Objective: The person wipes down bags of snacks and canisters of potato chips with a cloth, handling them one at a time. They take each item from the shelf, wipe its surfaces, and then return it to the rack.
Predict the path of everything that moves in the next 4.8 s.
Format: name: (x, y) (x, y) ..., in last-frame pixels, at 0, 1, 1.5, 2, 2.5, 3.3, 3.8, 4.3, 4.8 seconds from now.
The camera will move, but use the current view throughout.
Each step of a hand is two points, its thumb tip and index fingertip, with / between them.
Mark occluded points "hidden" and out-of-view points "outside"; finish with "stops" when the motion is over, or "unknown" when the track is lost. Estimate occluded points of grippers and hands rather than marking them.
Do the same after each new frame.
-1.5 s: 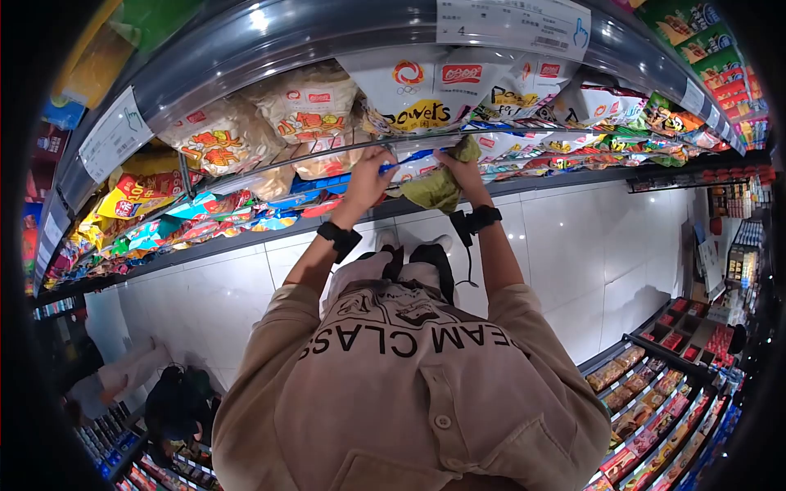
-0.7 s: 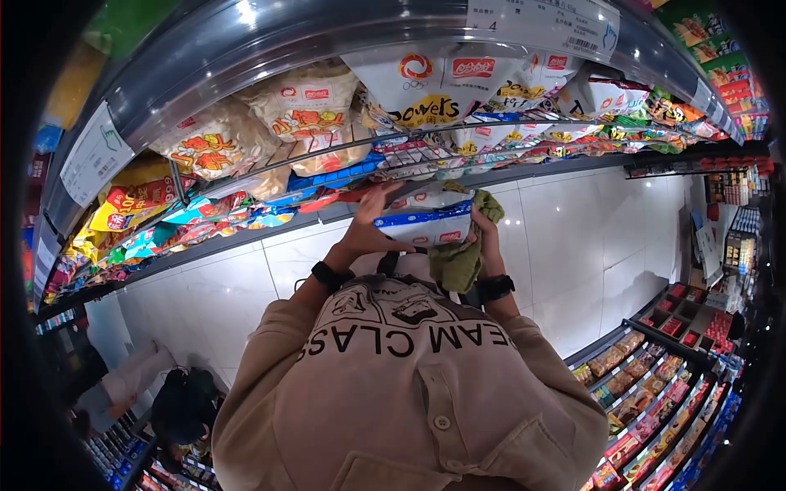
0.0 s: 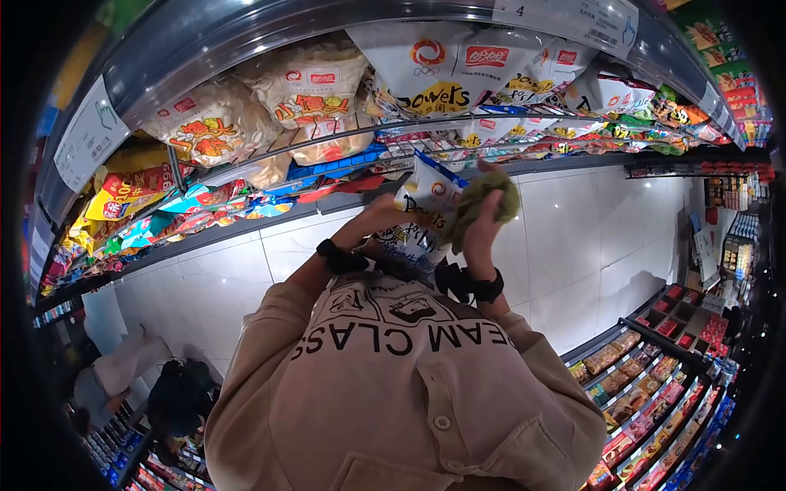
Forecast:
green cleaning cloth: (484, 203) (460, 195) (490, 183) (493, 177) (468, 189) (477, 196) (503, 196) (402, 224) (426, 185)
white snack bag with blue trim: (420, 211) (416, 216) (424, 196) (419, 192) (414, 192) (423, 199) (417, 195) (430, 194) (405, 221)
left hand: (423, 221)/(422, 207) (427, 216)/(421, 208) (420, 190)/(419, 178) (413, 190)/(411, 176) (403, 187)/(404, 175) (411, 191)/(410, 168) (415, 190)/(404, 172) (403, 208)/(400, 190) (414, 213)/(408, 188)
right hand: (493, 186)/(483, 168) (454, 184)/(484, 165) (472, 176)/(470, 159) (468, 176)/(470, 151) (451, 195)/(477, 152) (450, 188)/(449, 187) (520, 186)/(517, 175) (402, 213)/(391, 185) (414, 188)/(426, 162)

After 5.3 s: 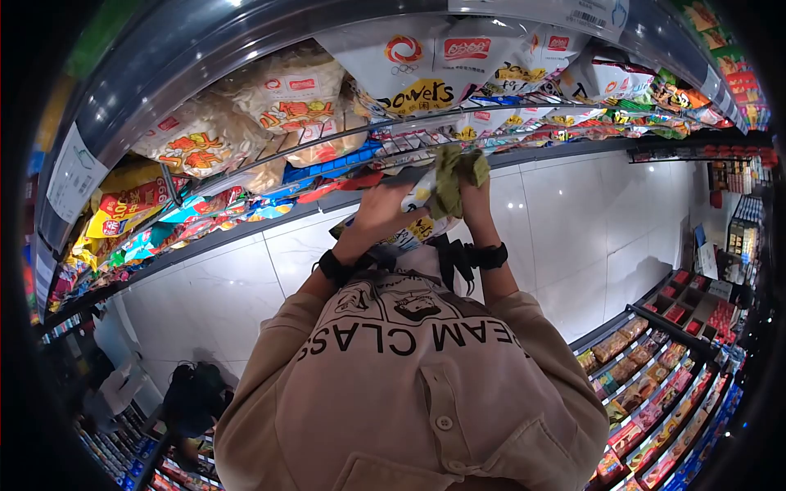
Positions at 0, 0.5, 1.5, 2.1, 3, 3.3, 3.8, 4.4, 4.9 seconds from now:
green cleaning cloth: (457, 177) (423, 198) hidden hidden hidden (434, 179) (426, 166) (423, 156) (451, 198)
white snack bag with blue trim: (411, 215) (397, 223) (410, 204) (460, 250) (435, 197) (400, 158) (407, 133) (391, 135) (391, 146)
left hand: (424, 215)/(417, 191) (406, 215)/(402, 199) (382, 205)/(375, 185) (422, 248)/(421, 226) (415, 221)/(419, 207) (382, 174)/(377, 153) (388, 134)/(380, 126) (388, 142)/(378, 124) (358, 145)/(357, 140)
right hand: (456, 164)/(453, 159) (414, 202)/(414, 183) (435, 214)/(434, 201) (422, 239)/(405, 221) (458, 179)/(439, 171) (447, 139)/(428, 138) (422, 136)/(426, 126) (403, 148)/(415, 135) (441, 184)/(447, 177)

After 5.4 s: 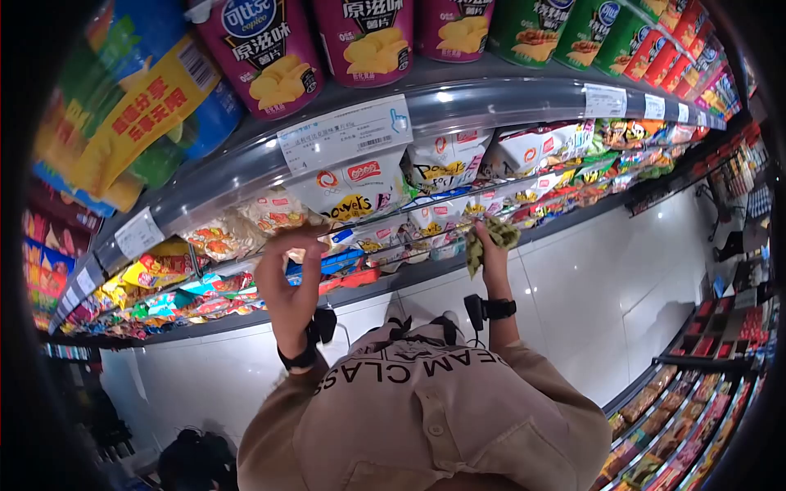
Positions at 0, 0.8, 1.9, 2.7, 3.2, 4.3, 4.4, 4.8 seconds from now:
green cleaning cloth: (489, 242) (532, 268) (526, 271) (558, 255) (569, 279) (566, 285) (570, 286) (587, 301)
purple potato chip canister: hidden hidden outside (136, 25) (539, 278) (550, 320) (545, 305) (547, 306)
right hand: (478, 225)/(484, 216) (520, 261)/(516, 256) (514, 268)/(504, 257) (549, 247)/(545, 233) (562, 262)/(539, 248) (541, 296)/(527, 289) (546, 291)/(538, 282) (564, 293)/(564, 284)

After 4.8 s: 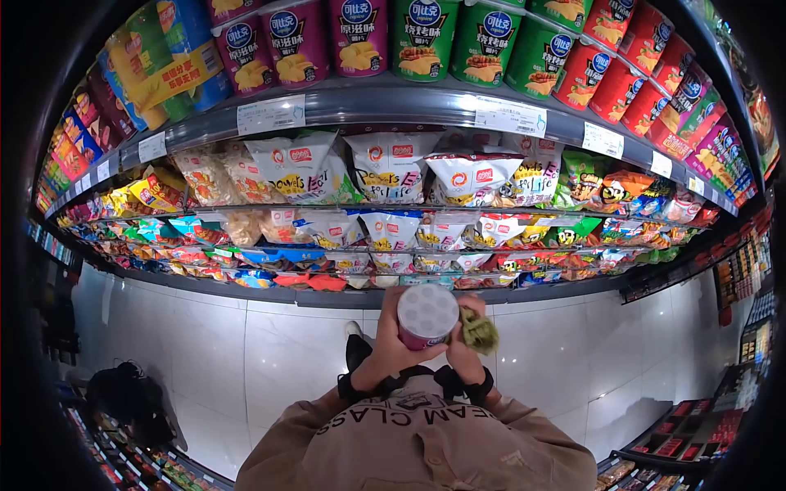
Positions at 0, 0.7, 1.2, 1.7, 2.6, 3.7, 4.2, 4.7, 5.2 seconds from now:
green cleaning cloth: (479, 331) (444, 307) (438, 320) (376, 251) outside (309, 14) (311, 17) (311, 20) (344, 38)
purple potato chip canister: (426, 318) (381, 273) (389, 255) (317, 140) outside (233, 0) (232, 0) outside outside
left hand: (443, 345)/(415, 293) (346, 264)/(372, 244) (397, 275)/(349, 225) (334, 180)/(276, 103) outside (276, 19)/outside (281, 53)/(256, 14) (271, 66)/(259, 25) (286, 5)/outside
right hand: (453, 314)/(454, 305) (408, 291)/(418, 272) (417, 286)/(429, 263) (336, 235)/(367, 172) (293, 13)/outside outside outside outside (340, 57)/outside

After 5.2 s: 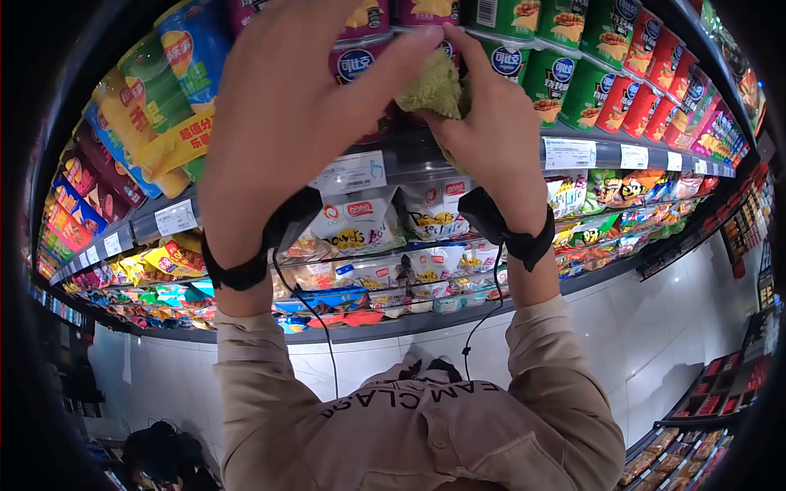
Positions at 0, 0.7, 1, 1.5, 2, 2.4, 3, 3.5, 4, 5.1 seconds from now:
green cleaning cloth: (432, 88) (428, 92) (421, 95) (421, 93) (424, 88) (503, 37) (526, 22) (520, 19) (528, 32) (507, 320)
purple potato chip canister: (427, 11) (440, 5) (424, 6) (420, 8) (432, 5) (422, 6) (422, 10) (429, 9) (449, 7) (460, 334)
left hand: (409, 53)/outside outside outside outside outside outside outside outside outside (465, 318)/(442, 296)
right hand: (426, 110)/(455, 32) (439, 118)/(463, 28) (441, 125)/(458, 35) (443, 120)/(465, 33) (438, 115)/(462, 32) (502, 62)/(532, 8) (546, 43)/outside (546, 43)/outside (549, 51)/(573, 4) (473, 313)/(486, 298)

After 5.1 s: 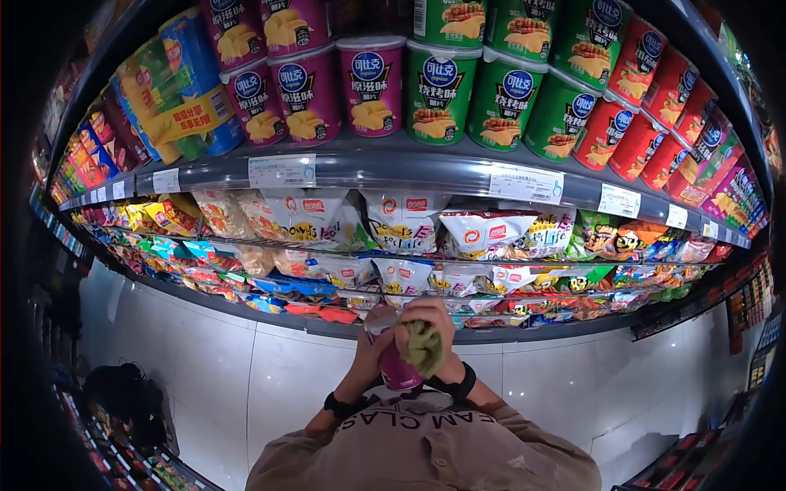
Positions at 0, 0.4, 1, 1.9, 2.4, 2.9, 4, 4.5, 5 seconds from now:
green cleaning cloth: (422, 346) (438, 358) (455, 354) (447, 378) (423, 374) (459, 385) (461, 314) (467, 292) (595, 81)
purple potato chip canister: (393, 349) (388, 347) (385, 353) (408, 334) (389, 328) (422, 343) (394, 255) (367, 242) (434, 90)
left hand: (393, 333)/(383, 307) (399, 360)/(377, 304) (344, 343)/(390, 301) (408, 337)/(390, 308) (395, 337)/(364, 304) (429, 365)/(394, 316) (394, 301)/(359, 251) (360, 316)/(350, 200) (353, 98)/(362, 38)
right hand: (391, 329)/(403, 317) (412, 351)/(414, 344) (425, 369)/(411, 340) (426, 361)/(452, 327) (405, 347)/(418, 323) (451, 368)/(469, 352) (402, 306)/(413, 261) (380, 363)/(379, 134) (451, 99)/outside

